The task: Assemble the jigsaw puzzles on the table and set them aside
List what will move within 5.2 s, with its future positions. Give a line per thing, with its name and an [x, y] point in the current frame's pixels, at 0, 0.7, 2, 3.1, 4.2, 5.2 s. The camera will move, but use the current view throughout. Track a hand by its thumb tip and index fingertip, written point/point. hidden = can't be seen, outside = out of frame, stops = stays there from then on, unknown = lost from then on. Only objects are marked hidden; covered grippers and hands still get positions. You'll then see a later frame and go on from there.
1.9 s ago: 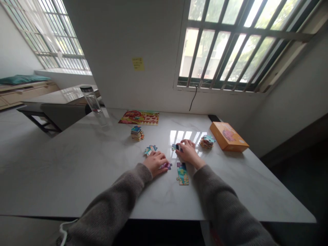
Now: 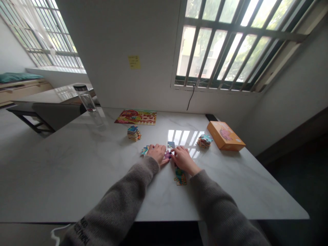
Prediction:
white and turquoise puzzle piece: [145, 150] [145, 150] [145, 150] [146, 152] [161, 156] [161, 164]
left hand: [169, 159]/[165, 152] [169, 157]/[171, 150] [169, 151]/[172, 149] [143, 158]/[144, 148] [156, 159]/[161, 150] [164, 172]/[165, 160]
right hand: [171, 155]/[170, 153] [172, 147]/[172, 146] [178, 152]/[176, 147] [182, 154]/[180, 147] [164, 156]/[165, 156] [170, 150]/[167, 153]

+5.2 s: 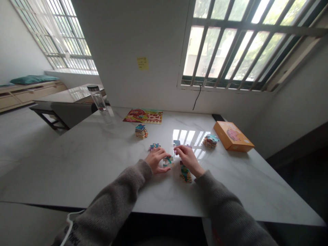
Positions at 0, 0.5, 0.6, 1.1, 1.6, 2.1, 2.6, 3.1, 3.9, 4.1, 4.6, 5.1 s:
white and turquoise puzzle piece: [168, 161] [175, 174] stops
blue patterned puzzle piece: [155, 146] [155, 146] [155, 146] [155, 146] [155, 146] [155, 146] [156, 148] [164, 149] [167, 151] [167, 155] [165, 146] [168, 142]
left hand: [169, 169]/[171, 157] [177, 184]/[178, 170] [177, 184]/[179, 170] [180, 184]/[178, 171] [180, 183]/[178, 172] [160, 156]/[164, 154] [152, 152]/[153, 148] [160, 153]/[160, 150] [165, 157]/[163, 154] [165, 161]/[165, 150] [162, 149]/[162, 144] [166, 144]/[165, 141]
right hand: [176, 148]/[173, 150] [186, 168]/[179, 167] [187, 175]/[180, 172] [187, 185]/[181, 178] [187, 184]/[180, 178] [187, 185]/[181, 180] [187, 185]/[181, 180] [187, 186]/[180, 179] [170, 148]/[170, 143] [171, 151]/[170, 151] [181, 146]/[179, 143] [182, 147]/[178, 145]

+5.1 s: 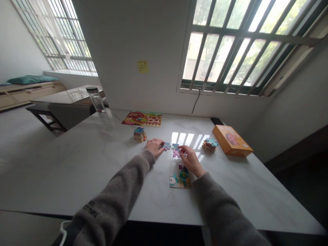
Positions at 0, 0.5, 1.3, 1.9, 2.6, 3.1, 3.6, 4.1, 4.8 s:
purple, teal and white puzzle piece: [154, 152] [154, 152] [154, 152] [154, 152] [154, 151] [155, 152] [165, 154] [168, 155] [165, 181]
left hand: [165, 148]/[164, 145] [164, 148]/[166, 145] [166, 149]/[172, 147] [172, 152]/[174, 150] [152, 155]/[156, 148] [152, 156]/[155, 150] [160, 159]/[165, 153] [162, 155]/[167, 150] [166, 185]/[166, 178]
right hand: [181, 151]/[177, 149] [178, 153]/[176, 149] [178, 155]/[175, 152] [178, 154]/[176, 153] [178, 155]/[176, 154] [178, 155]/[176, 154] [175, 151]/[174, 145] [169, 156]/[169, 148] [178, 168]/[173, 166]

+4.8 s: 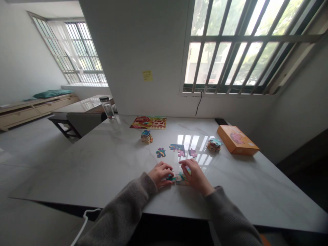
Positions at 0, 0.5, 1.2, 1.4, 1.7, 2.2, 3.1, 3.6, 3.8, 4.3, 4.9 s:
blue puzzle piece with yellow streak: [161, 152] [161, 152] [161, 152] [161, 152] [161, 152] [159, 147] [160, 146] [165, 151] [166, 153] [169, 161] [164, 146]
teal puzzle piece with pink figure: hidden hidden hidden hidden hidden [162, 153] [161, 161] [162, 165] stops
left hand: [173, 183]/[172, 177] [173, 185]/[174, 180] [158, 159]/[160, 156] [160, 156]/[161, 150] [161, 156]/[161, 151] [159, 149]/[157, 148] [160, 150]/[158, 148] [168, 156]/[164, 147] [169, 159]/[167, 147] [169, 164]/[171, 159] [165, 148]/[167, 145]
right hand: [183, 166]/[179, 164] [184, 181]/[176, 181] [183, 181]/[176, 182] [183, 181]/[177, 182] [183, 181]/[177, 181] [182, 178]/[174, 176] [167, 167]/[161, 165] [171, 153]/[170, 158] [171, 151]/[172, 156] [173, 154]/[175, 160] [180, 155]/[176, 153]

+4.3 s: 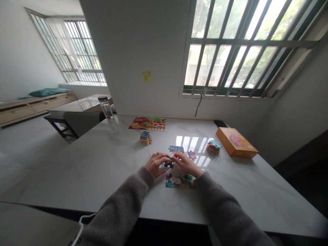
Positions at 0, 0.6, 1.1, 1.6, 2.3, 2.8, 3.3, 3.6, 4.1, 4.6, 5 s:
blue puzzle piece with yellow streak: [169, 163] [163, 147] [166, 147] stops
dark teal puzzle piece: hidden hidden hidden [145, 134] [145, 134] [145, 134] [145, 135] [145, 135] [143, 136] [150, 136] [175, 152]
left hand: [168, 167]/[170, 161] [164, 149]/[166, 146] [167, 150]/[169, 147] [167, 150]/[169, 148] [167, 152]/[171, 150] [168, 155]/[171, 151] [148, 138]/[145, 132] [148, 138]/[145, 133] [146, 138]/[143, 134] [153, 138]/[150, 134] [177, 159]/[177, 151]
right hand: [172, 156]/[174, 162] [180, 157]/[175, 154] stops

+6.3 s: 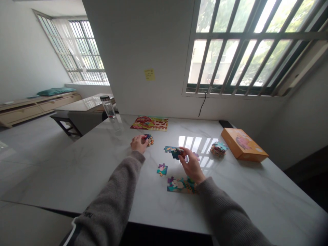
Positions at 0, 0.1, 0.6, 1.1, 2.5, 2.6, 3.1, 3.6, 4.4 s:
dark teal puzzle piece: [177, 154] [177, 154] [181, 150] [183, 151] [182, 150] [182, 150] [183, 150] [182, 152] [176, 160]
red and navy puzzle piece: [147, 137] [146, 137] [162, 140] [177, 150] [178, 151] [178, 151] [179, 150] [177, 152] [174, 161]
dark blue puzzle piece: hidden hidden [146, 137] [146, 137] [146, 136] [145, 137] [149, 133] [175, 151] [171, 160]
left hand: [147, 140]/[146, 138] [146, 140]/[145, 138] [162, 145]/[160, 139] [176, 157]/[175, 151] [148, 139]/[145, 137] [147, 139]/[144, 137] [149, 137]/[146, 134] [175, 158]/[172, 153] [172, 164]/[175, 157]
right hand: [180, 155]/[180, 148] [180, 155]/[180, 148] [184, 150]/[183, 145] [185, 149]/[185, 147] [186, 149]/[185, 145] [186, 149]/[185, 144] [187, 148]/[185, 144] [185, 150]/[182, 148] [177, 166]/[174, 156]

